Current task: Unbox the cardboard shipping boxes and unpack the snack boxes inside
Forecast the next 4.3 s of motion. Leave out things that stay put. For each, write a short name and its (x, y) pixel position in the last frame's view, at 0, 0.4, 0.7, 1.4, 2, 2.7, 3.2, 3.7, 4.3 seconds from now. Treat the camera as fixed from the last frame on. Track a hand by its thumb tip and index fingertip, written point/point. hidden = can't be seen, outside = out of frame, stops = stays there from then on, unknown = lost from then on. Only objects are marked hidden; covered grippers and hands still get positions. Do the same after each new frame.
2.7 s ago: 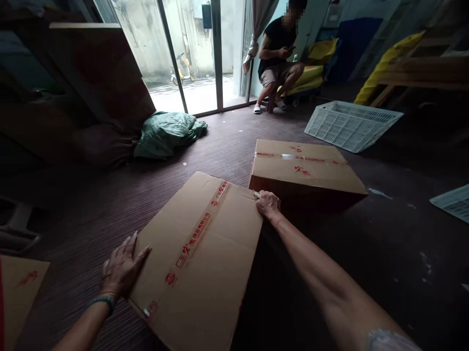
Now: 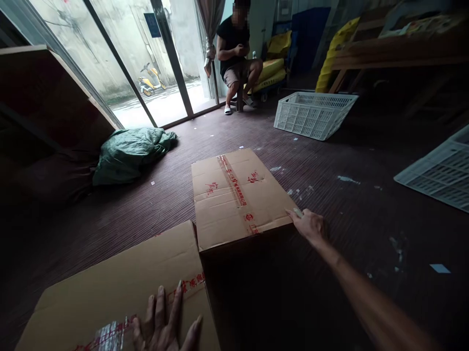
cardboard shipping box with red print: hidden (115, 327) outside outside outside outside outside outside (78, 343)
cardboard shipping box with red print: (240, 203) (240, 202) (241, 201) (241, 201) (241, 201) (241, 201) (245, 202) (218, 213) (220, 211)
pale green utility knife: (298, 213) (297, 211) (229, 274) (210, 333) (185, 324) (173, 300) (291, 207) (241, 259) (272, 186)
right hand: (287, 209)/(299, 217) (288, 209)/(300, 218) (232, 270)/(235, 271) (195, 327)/(215, 335) (175, 322)/(188, 330) (171, 305)/(174, 309) (284, 206)/(298, 214) (230, 266)/(246, 266) (264, 186)/(276, 191)

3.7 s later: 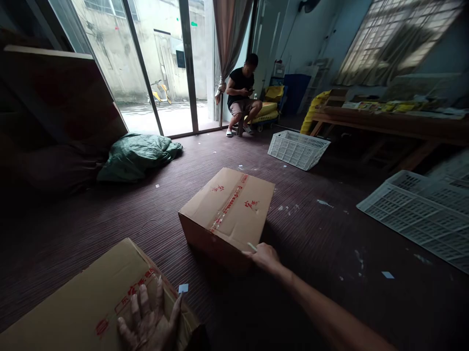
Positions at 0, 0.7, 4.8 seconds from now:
cardboard shipping box with red print: (103, 312) (112, 310) outside
cardboard shipping box with red print: (229, 214) (226, 216) (243, 261)
pale green utility knife: (252, 248) (274, 197) outside
right hand: (245, 252)/(255, 254) (268, 196)/(276, 201) outside/(182, 344)

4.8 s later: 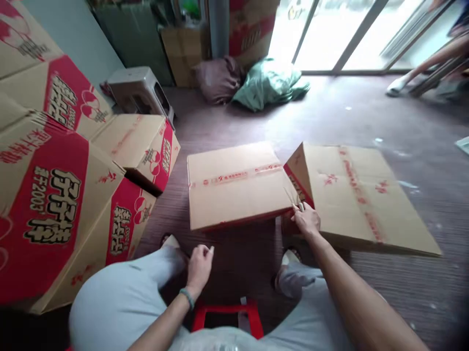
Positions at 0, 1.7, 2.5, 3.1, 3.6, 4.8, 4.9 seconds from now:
cardboard shipping box with red print: (236, 185) (237, 222) (229, 227) (216, 235) (207, 238) (202, 236) (203, 237)
pale green utility knife: (300, 206) hidden (211, 228) (219, 218) (175, 207) (177, 203) (177, 202)
left hand: (210, 250)/(207, 253) (189, 243)/(175, 242) (189, 240)/(178, 238) (175, 235)/(172, 237) (179, 235)/(174, 236) (176, 233)/(174, 233) (177, 233)/(175, 233)

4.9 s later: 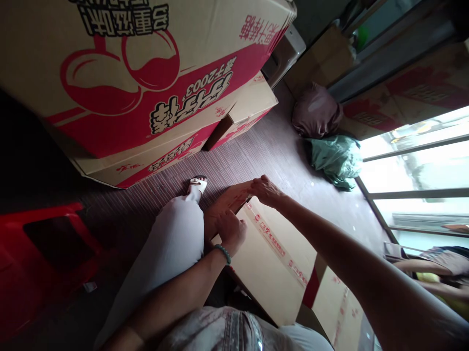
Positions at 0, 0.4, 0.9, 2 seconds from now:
pale green utility knife: (253, 193) (253, 204) (250, 205) (283, 243)
left hand: (240, 221)/(231, 215) (238, 223)/(236, 216) (236, 221)/(235, 215) (248, 215)/(239, 219)
right hand: (253, 190)/(251, 194) (260, 206)/(253, 206) (258, 207)/(253, 206) (288, 253)/(281, 250)

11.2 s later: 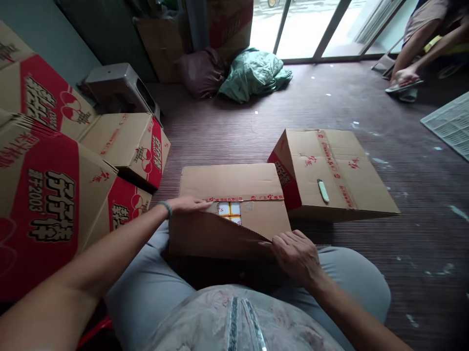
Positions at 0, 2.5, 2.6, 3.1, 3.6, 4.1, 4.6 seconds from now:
cardboard shipping box with red print: (229, 213) hidden hidden (222, 200) (205, 207) (205, 207) hidden

